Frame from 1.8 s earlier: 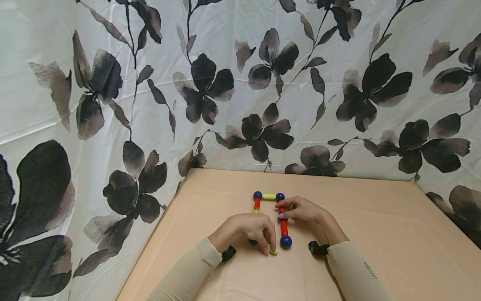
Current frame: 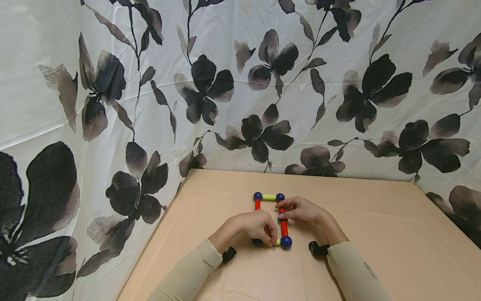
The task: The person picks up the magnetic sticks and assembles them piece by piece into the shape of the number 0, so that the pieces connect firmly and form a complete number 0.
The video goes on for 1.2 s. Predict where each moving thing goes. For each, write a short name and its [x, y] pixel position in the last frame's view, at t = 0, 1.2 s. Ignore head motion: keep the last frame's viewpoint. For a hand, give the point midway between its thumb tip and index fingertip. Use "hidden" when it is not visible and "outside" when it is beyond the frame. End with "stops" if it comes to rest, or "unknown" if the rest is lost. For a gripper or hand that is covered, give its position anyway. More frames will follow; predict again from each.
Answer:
left hand: [271, 247] [262, 214]

